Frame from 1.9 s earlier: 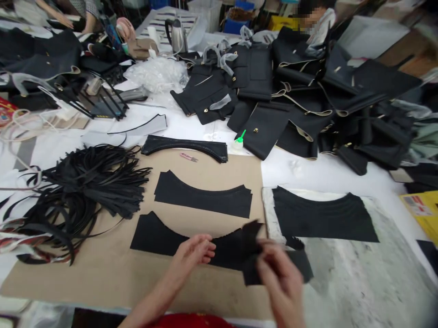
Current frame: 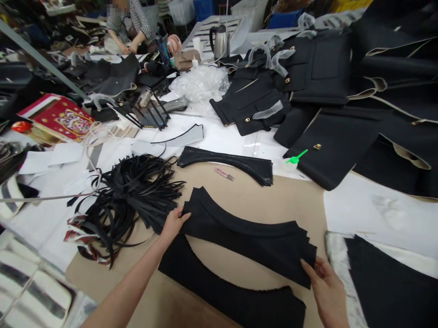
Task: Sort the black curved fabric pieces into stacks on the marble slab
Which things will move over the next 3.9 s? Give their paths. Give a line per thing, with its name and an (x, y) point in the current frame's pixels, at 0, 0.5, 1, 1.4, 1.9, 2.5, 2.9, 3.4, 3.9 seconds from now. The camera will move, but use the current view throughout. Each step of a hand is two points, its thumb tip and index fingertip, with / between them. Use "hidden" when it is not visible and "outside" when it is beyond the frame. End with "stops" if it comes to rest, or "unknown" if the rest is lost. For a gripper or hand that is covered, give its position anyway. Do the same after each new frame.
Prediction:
black curved fabric piece: (245, 244) (245, 240) (238, 238) (239, 239) (243, 238) (239, 238) (239, 238) (244, 243) (239, 239)
left hand: (194, 215)/(193, 212) (193, 207)/(191, 207) (193, 208)/(190, 209) (194, 209)/(193, 210) (191, 209)/(190, 213) (194, 209)/(190, 211) (195, 209)/(189, 210) (220, 233)/(220, 220) (235, 258)/(242, 249)
right hand: (303, 260)/(307, 257) (302, 254)/(305, 258) (304, 253)/(307, 263) (303, 254)/(307, 262) (302, 255)/(306, 262) (304, 255)/(306, 263) (306, 255)/(308, 263) (302, 255)/(307, 261) (301, 261)/(294, 252)

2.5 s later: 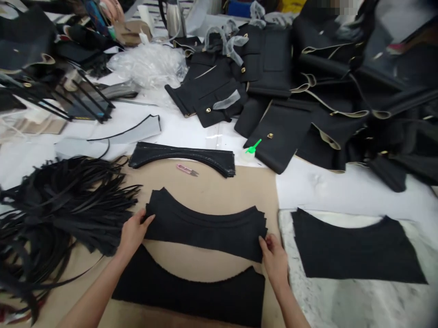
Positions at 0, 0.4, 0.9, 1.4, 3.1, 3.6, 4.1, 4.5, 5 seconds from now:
black curved fabric piece: (205, 236) (206, 235) (210, 239) (206, 236) (203, 245) stops
black curved fabric piece: (190, 298) (190, 298) (190, 298) (190, 298) outside outside outside outside (185, 318)
left hand: (154, 215)/(151, 218) (156, 215)/(150, 217) (184, 236)/(183, 223) (202, 258)/(209, 246) (114, 285)/(125, 274) (144, 301)/(145, 286) outside/(182, 314) outside (124, 305)/(124, 298)
right hand: (263, 238)/(265, 244) (264, 237)/(267, 243) (262, 237)/(266, 241) (260, 244)/(255, 236) (126, 291)/(128, 296) unknown

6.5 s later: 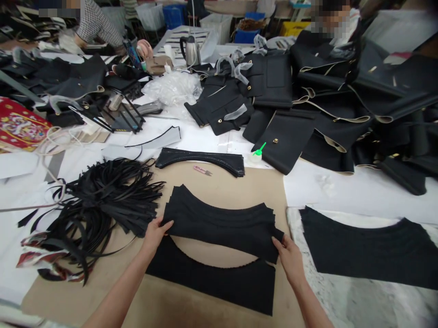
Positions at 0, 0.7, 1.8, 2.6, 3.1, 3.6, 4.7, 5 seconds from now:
left hand: (175, 221)/(173, 219) (169, 219)/(168, 223) (169, 220)/(166, 222) (167, 220)/(165, 218) (173, 215)/(178, 211) (175, 196)/(178, 196) (172, 206)/(173, 203) (173, 206)/(173, 206)
right hand: (273, 236)/(274, 239) (269, 231)/(275, 239) (272, 233)/(279, 226) (267, 231)/(276, 226) (267, 234)/(274, 226) (268, 234)/(275, 231) (268, 237)/(277, 232) unknown

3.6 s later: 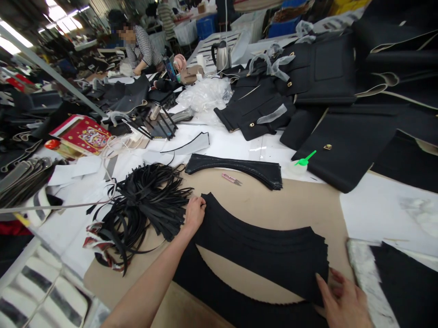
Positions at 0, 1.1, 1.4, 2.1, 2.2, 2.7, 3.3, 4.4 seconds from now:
black curved fabric piece: (243, 309) (243, 309) (243, 309) (243, 309) (243, 309) (243, 309) (243, 309) outside
thick stack of black curved fabric pieces: (243, 311) (243, 311) (243, 311) (243, 311) (243, 311) (243, 311) (240, 318) outside
left hand: (203, 206)/(206, 206) (200, 216)/(200, 212) (200, 216)/(201, 216) (201, 218)/(204, 212) (205, 223)/(208, 216) (202, 229)/(201, 222) (177, 253)/(181, 246) (160, 290)/(161, 289)

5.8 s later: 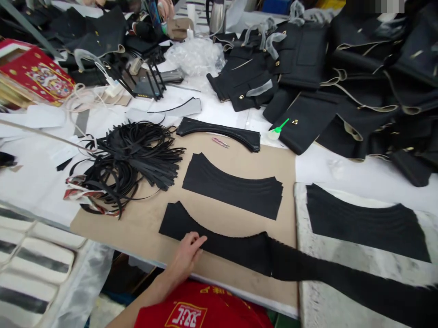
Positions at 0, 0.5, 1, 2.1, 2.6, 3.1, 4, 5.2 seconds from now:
black curved fabric piece: hidden (275, 266) (227, 259) (210, 238) (230, 212) (235, 199) (236, 196) (230, 196)
left hand: (195, 249)/(204, 238) (263, 282)/(259, 262) (193, 253)/(189, 249) (166, 223)/(166, 221) (182, 198)/(181, 194) (195, 183)/(187, 186) (188, 184)/(181, 189) (190, 175)/(181, 172)

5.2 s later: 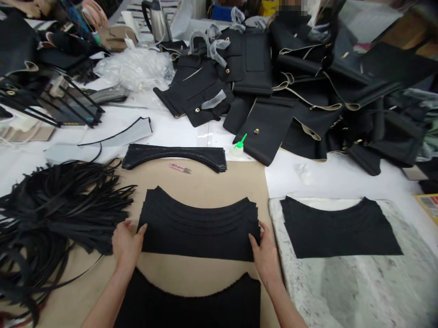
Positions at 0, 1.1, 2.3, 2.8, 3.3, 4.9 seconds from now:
fanned stack of black curved fabric pieces: (198, 227) (204, 231) (203, 231) (204, 232) (283, 254) (366, 263)
left hand: (145, 223)/(133, 222) (152, 211)/(143, 210) (153, 212)/(146, 211) (153, 214)/(147, 212) (231, 226)/(222, 213) unknown
right hand: (256, 234)/(261, 223) (255, 217)/(260, 209) (254, 215)/(257, 212) (259, 217)/(257, 215) unknown

